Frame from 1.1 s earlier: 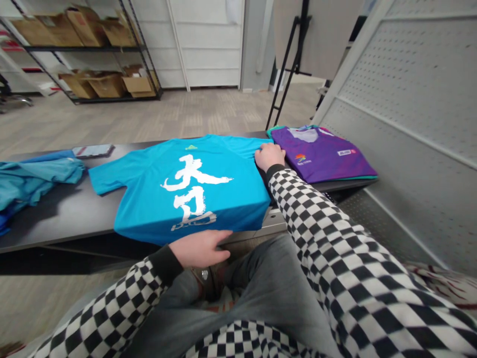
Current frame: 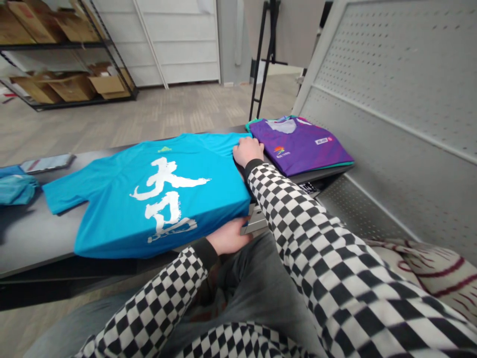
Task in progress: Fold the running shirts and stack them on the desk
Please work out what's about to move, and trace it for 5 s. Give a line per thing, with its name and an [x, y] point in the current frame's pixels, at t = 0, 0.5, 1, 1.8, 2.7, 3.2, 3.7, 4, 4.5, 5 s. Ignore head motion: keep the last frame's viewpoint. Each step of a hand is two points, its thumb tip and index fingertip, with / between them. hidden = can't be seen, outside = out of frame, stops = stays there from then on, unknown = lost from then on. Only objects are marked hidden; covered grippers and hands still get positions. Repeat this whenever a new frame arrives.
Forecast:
turquoise running shirt with white lettering: [165, 191] [164, 191] [163, 190] [159, 193] [137, 203] [157, 202] [154, 198] [154, 198] [157, 194] [157, 201]
left hand: [251, 233]/[256, 220] [244, 235]/[247, 221] [238, 266]/[244, 255] [216, 284]/[220, 277] [223, 292]/[224, 287] unknown
right hand: [238, 146]/[239, 147] [238, 145]/[239, 146] [238, 144]/[239, 144] [240, 133]/[242, 136] [195, 142]/[190, 139] [191, 136]/[188, 139] [200, 130]/[193, 122] [250, 174]/[254, 171] [239, 214]/[244, 209] [243, 241]/[241, 239]

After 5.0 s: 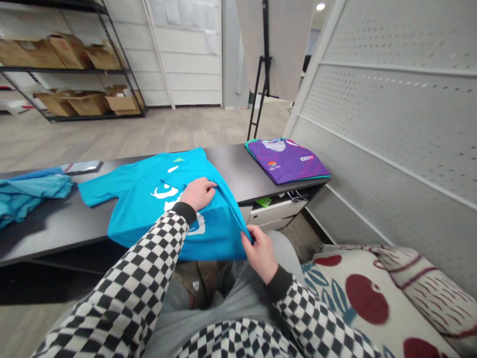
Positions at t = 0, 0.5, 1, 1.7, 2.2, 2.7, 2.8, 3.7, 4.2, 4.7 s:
left hand: [213, 188]/[217, 187] [212, 177]/[209, 182] [208, 173]/[206, 171] [197, 191]/[193, 180] [213, 226]/[211, 224] [221, 231]/[221, 236] [224, 234]/[224, 237] [227, 237]/[226, 231] [212, 222]/[215, 228] [216, 219]/[221, 228]
right hand: [243, 234]/[241, 233] [234, 250]/[231, 248] [221, 267]/[220, 264] [223, 266]/[217, 265] [208, 182]/[202, 177] [189, 172]/[189, 169] [185, 154]/[188, 154] [187, 162]/[187, 164] [208, 159]/[199, 156] [201, 149]/[202, 151]

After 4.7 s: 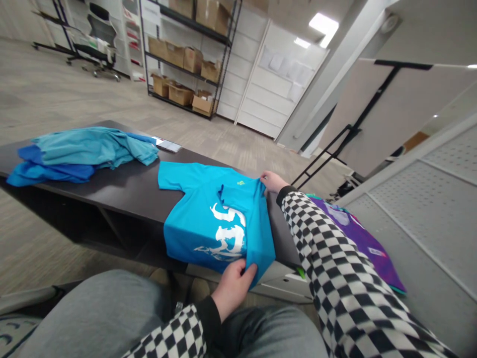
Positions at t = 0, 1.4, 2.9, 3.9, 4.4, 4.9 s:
left hand: [256, 264]/[254, 276] [243, 262]/[243, 266] [227, 284]/[223, 281] [240, 248]/[236, 255] [256, 254]/[253, 250] [228, 174]/[220, 178]
right hand: [262, 178]/[260, 180] [275, 182]/[272, 178] [267, 181]/[263, 175] [264, 217]/[259, 210] stops

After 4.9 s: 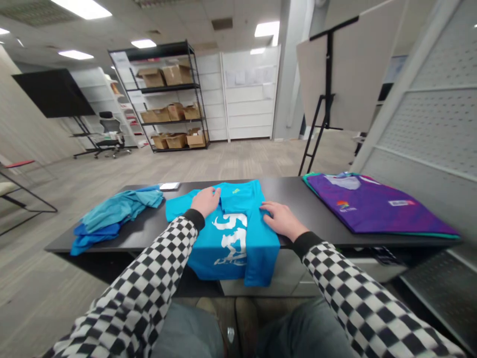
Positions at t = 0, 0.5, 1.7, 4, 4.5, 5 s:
left hand: [218, 189]/[216, 195] [227, 193]/[226, 193] [233, 219]/[228, 222] unknown

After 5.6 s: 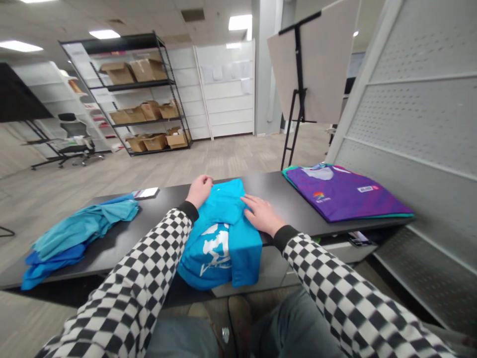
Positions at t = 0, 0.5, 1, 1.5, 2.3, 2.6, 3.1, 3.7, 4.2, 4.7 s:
left hand: [210, 181]/[214, 181] [200, 190]/[201, 191] [199, 182]/[196, 188] [204, 190]/[203, 187] [198, 187]/[196, 187] [213, 194]/[209, 186] [215, 196]/[210, 186] [184, 205]/[188, 202] [175, 263]/[175, 269] [178, 265]/[178, 269]
right hand: [246, 209]/[240, 199] [243, 215]/[239, 206] [242, 217]/[239, 207] [243, 217]/[240, 206] [243, 218]/[239, 205] [242, 218]/[240, 206] [242, 218]/[239, 206] [242, 216]/[239, 206] [248, 204]/[244, 198] [188, 286]/[191, 253]

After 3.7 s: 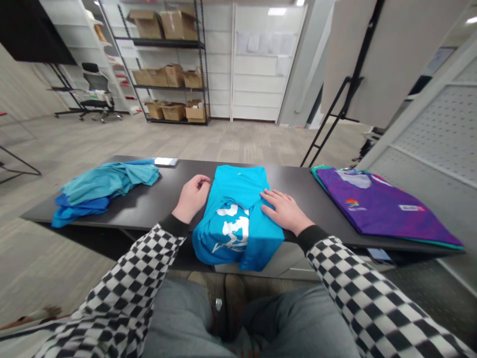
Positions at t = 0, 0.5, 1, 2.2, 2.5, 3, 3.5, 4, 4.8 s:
left hand: [207, 181]/[211, 179] [193, 235]/[191, 240] [196, 238]/[194, 241] [208, 248]/[213, 249] [202, 238]/[200, 248] [207, 230]/[198, 249] stops
right hand: [263, 205]/[260, 194] [275, 195]/[270, 188] [208, 260]/[210, 229] [212, 236]/[224, 248] [202, 236]/[218, 242] [205, 237]/[215, 244] [221, 238]/[217, 245] [221, 232]/[223, 229] [222, 234]/[228, 230]

